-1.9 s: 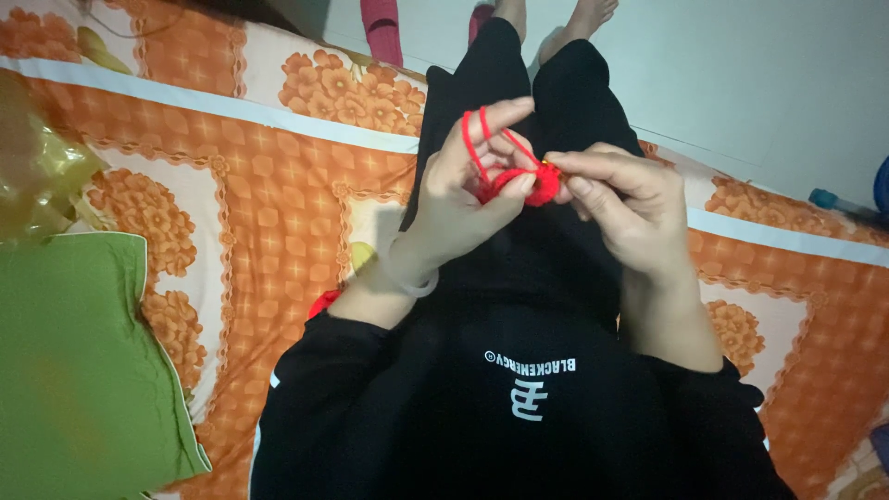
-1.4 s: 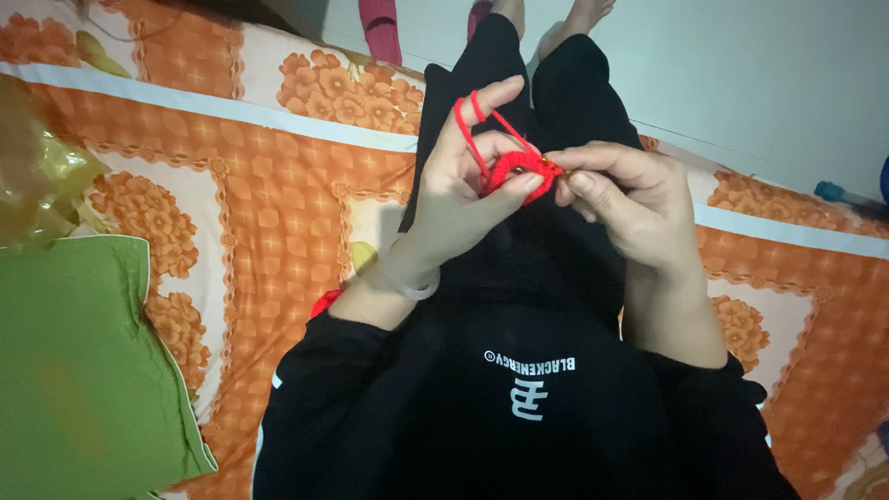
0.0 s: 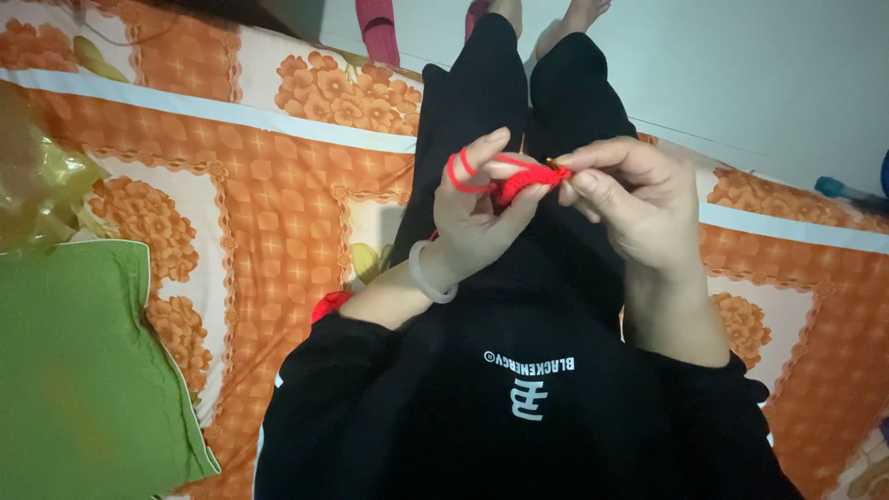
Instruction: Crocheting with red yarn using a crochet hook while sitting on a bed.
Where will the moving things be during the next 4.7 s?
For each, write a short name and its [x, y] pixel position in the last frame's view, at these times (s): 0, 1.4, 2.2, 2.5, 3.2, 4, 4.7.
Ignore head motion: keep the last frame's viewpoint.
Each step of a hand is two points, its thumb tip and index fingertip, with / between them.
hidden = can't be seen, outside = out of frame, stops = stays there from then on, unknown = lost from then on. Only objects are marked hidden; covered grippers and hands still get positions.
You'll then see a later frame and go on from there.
red crochet piece with yarn: [529, 181] [523, 182] [532, 181] [521, 175] [515, 172] [519, 161] [507, 174]
gold crochet hook: [558, 165] [555, 173] [554, 168] [554, 165] [550, 163] [545, 145] [550, 166]
left hand: [549, 190]/[510, 140] [547, 186]/[510, 98] [543, 182]/[518, 94] [539, 177]/[515, 108] [537, 177]/[519, 123] [541, 167]/[523, 113] [526, 176]/[502, 101]
right hand: [577, 176]/[562, 159] [573, 180]/[558, 165] [571, 171]/[556, 159] [575, 172]/[559, 154] [564, 168]/[562, 156] [558, 157]/[554, 136] [566, 171]/[559, 158]

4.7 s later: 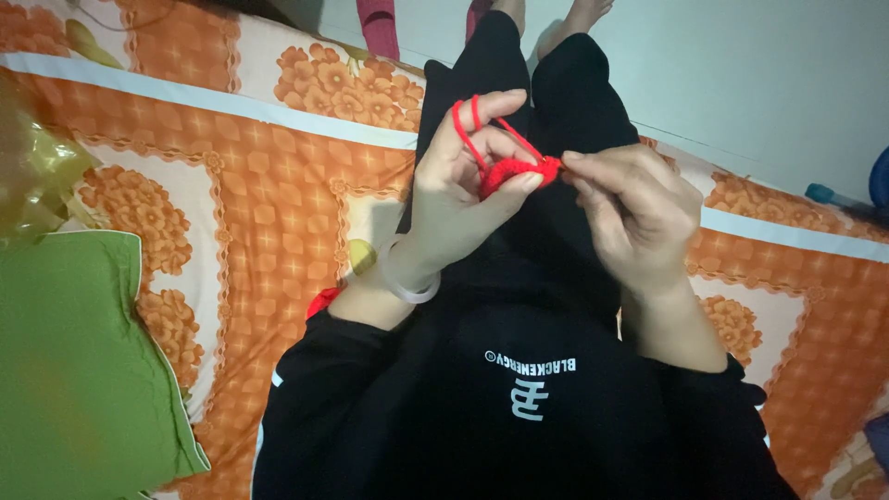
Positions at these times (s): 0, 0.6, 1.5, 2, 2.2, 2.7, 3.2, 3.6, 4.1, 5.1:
red crochet piece with yarn: [518, 172] [517, 177] [517, 203] [532, 182] [534, 181] [534, 186] [525, 185] [536, 190] [539, 179] [538, 180]
gold crochet hook: [561, 165] [559, 171] [558, 192] [560, 168] [567, 163] [573, 176] [566, 173] [573, 172] [569, 167] [561, 177]
left hand: [538, 175]/[516, 98] [532, 181]/[521, 101] [528, 186]/[550, 113] [541, 174]/[534, 100] [549, 177]/[531, 109] [552, 181]/[541, 119] [556, 176]/[547, 122] [552, 186]/[542, 120] [538, 180]/[531, 112] [532, 173]/[530, 117]
right hand: [577, 170]/[571, 158] [583, 167]/[568, 165] [579, 197]/[565, 190] [579, 180]/[557, 158] [585, 178]/[568, 151] [590, 189]/[576, 169] [582, 197]/[569, 164] [609, 184]/[584, 164] [601, 179]/[579, 159] [609, 186]/[577, 171]

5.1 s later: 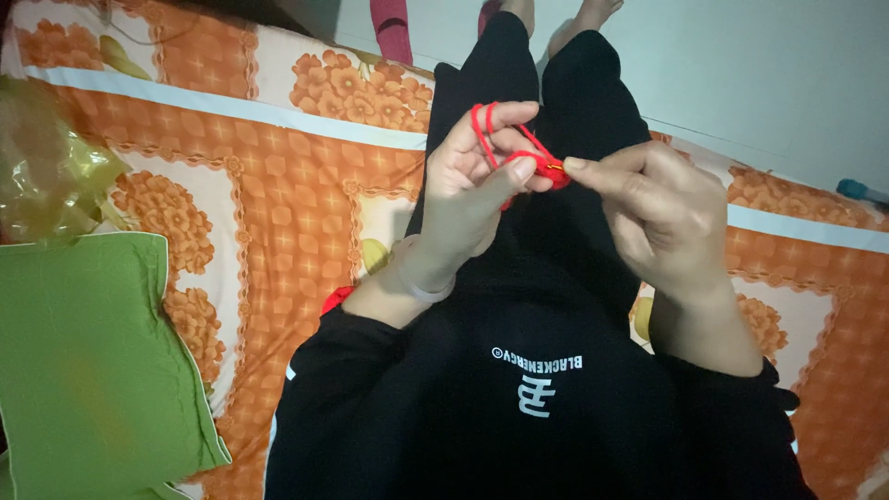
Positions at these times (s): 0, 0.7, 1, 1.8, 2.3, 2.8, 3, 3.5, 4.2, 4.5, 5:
red crochet piece with yarn: [538, 169] [525, 170] [522, 172] [532, 163] [535, 164] [556, 157] [574, 159] [600, 159] [598, 139] [588, 141] [581, 124]
gold crochet hook: [560, 167] [556, 167] [555, 164] [552, 155] [556, 163] [580, 159] [609, 167] [620, 158] [622, 145] [613, 134] [607, 129]
left hand: [531, 163]/[528, 109] [533, 170]/[523, 129] [536, 172]/[530, 136] [516, 155]/[512, 98] [528, 160]/[522, 96] [556, 157]/[543, 94] [577, 159]/[566, 98] [601, 172]/[590, 123] [596, 163]/[568, 99] [592, 157]/[568, 108] [600, 151]/[605, 133]
right hand: [608, 175]/[575, 160] [613, 173]/[568, 162] [583, 169]/[569, 158] [600, 163]/[568, 151] [618, 165]/[566, 161] [601, 169]/[591, 159] [619, 164]/[614, 174] [656, 170]/[624, 158] [632, 168]/[629, 137] [628, 160]/[624, 122] [631, 153]/[628, 111]

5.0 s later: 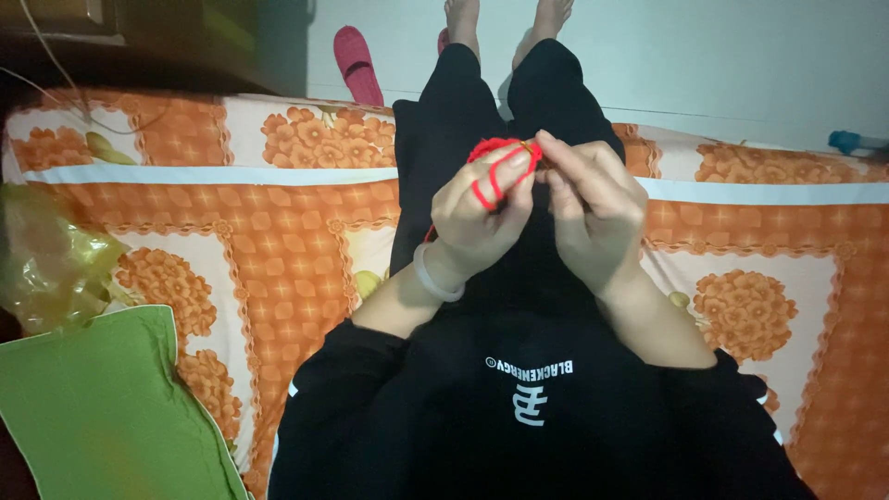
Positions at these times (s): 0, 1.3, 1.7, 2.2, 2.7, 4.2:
red crochet piece with yarn: [506, 150] [499, 170] [497, 172] [497, 172] [499, 180] [505, 177]
gold crochet hook: [532, 150] [535, 169] [533, 168] [533, 170] [531, 177] [528, 162]
left hand: [533, 170]/[526, 156] [505, 173]/[502, 131] [501, 170]/[497, 118] [503, 172]/[494, 126] [506, 178]/[499, 130] [514, 179]/[505, 124]
right hand: [561, 167]/[547, 131] [568, 176]/[559, 161] [558, 174]/[551, 161] [548, 180]/[543, 170] [546, 181]/[542, 174] [544, 179]/[526, 155]

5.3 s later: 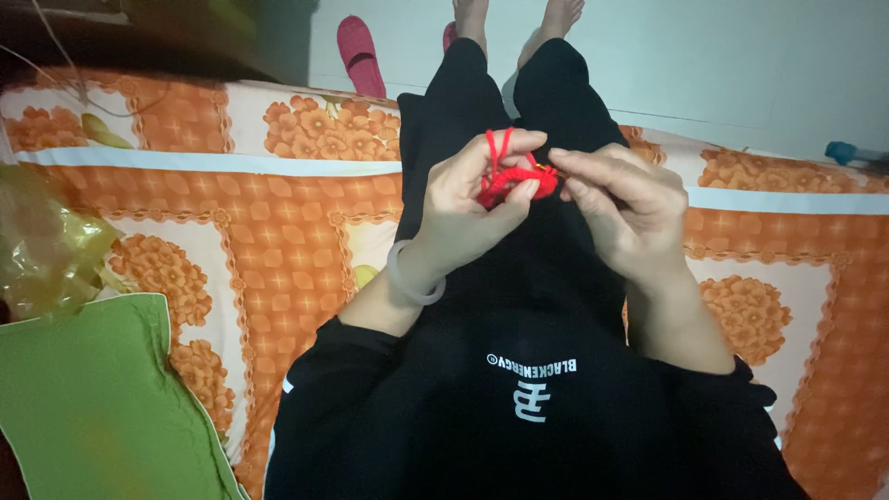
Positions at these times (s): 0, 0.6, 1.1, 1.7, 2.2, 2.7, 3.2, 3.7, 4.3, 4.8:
red crochet piece with yarn: [522, 181] [521, 179] [525, 184] [538, 189] [538, 191] [534, 208] [545, 196] [513, 190] [512, 178] [510, 175]
gold crochet hook: [550, 169] [545, 167] [551, 171] [559, 179] [574, 181] [567, 197] [573, 184] [551, 181] [544, 165] [538, 171]
left hand: [535, 179]/[537, 135] [542, 184]/[541, 129] [550, 194]/[544, 134] [516, 187]/[527, 156] [487, 158]/[513, 141] [483, 168]/[531, 167] [536, 201]/[534, 141] [547, 190]/[523, 126] [535, 180]/[505, 124] [531, 178]/[520, 136]
right hand: [570, 176]/[556, 156] [567, 177]/[545, 158] [573, 174]/[554, 161] [586, 183]/[562, 169] [595, 180]/[582, 173] [590, 193]/[575, 189] [596, 186]/[582, 176] [574, 181]/[559, 171] [566, 176]/[547, 159] [567, 181]/[547, 163]

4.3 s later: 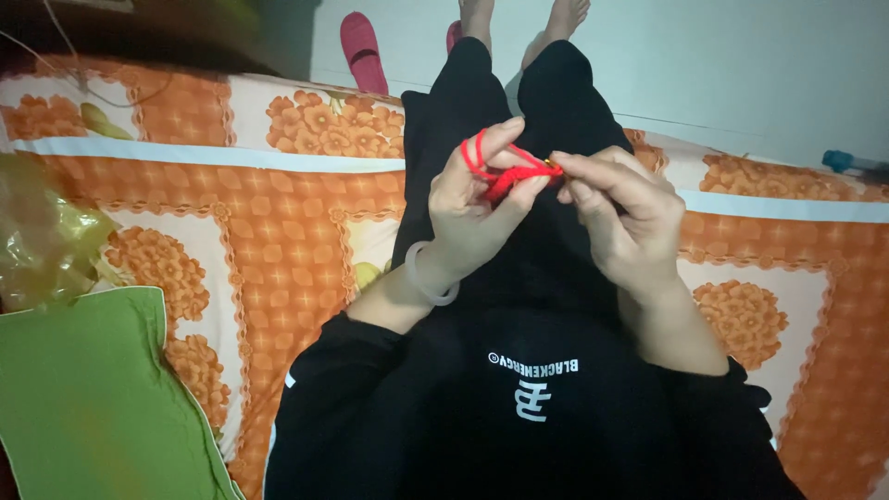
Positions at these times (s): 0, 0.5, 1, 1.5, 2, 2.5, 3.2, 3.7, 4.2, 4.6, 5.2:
red crochet piece with yarn: [522, 176] [520, 173] [519, 177] [523, 176] [514, 180] [513, 174] [509, 175] [506, 186] [512, 194] [526, 182] [532, 169]
gold crochet hook: [554, 164] [548, 170] [545, 163] [548, 158] [544, 171] [544, 158] [553, 167] [547, 181] [546, 192] [562, 174] [560, 159]
left hand: [545, 179]/[518, 122] [541, 176]/[532, 134] [534, 171]/[521, 131] [538, 178]/[528, 126] [536, 175]/[535, 138] [537, 171]/[529, 129] [532, 178]/[522, 128] [522, 188]/[531, 128] [520, 192]/[554, 143] [546, 185]/[549, 127] [527, 166]/[529, 122]
right hand: [575, 176]/[557, 158] [577, 180]/[557, 161] [563, 173]/[548, 151] [566, 170]/[549, 149] [570, 176]/[551, 160] [559, 171]/[551, 143] [574, 169]/[561, 156] [583, 176]/[556, 171] [575, 188]/[551, 183] [573, 184]/[555, 164] [581, 169]/[564, 152]

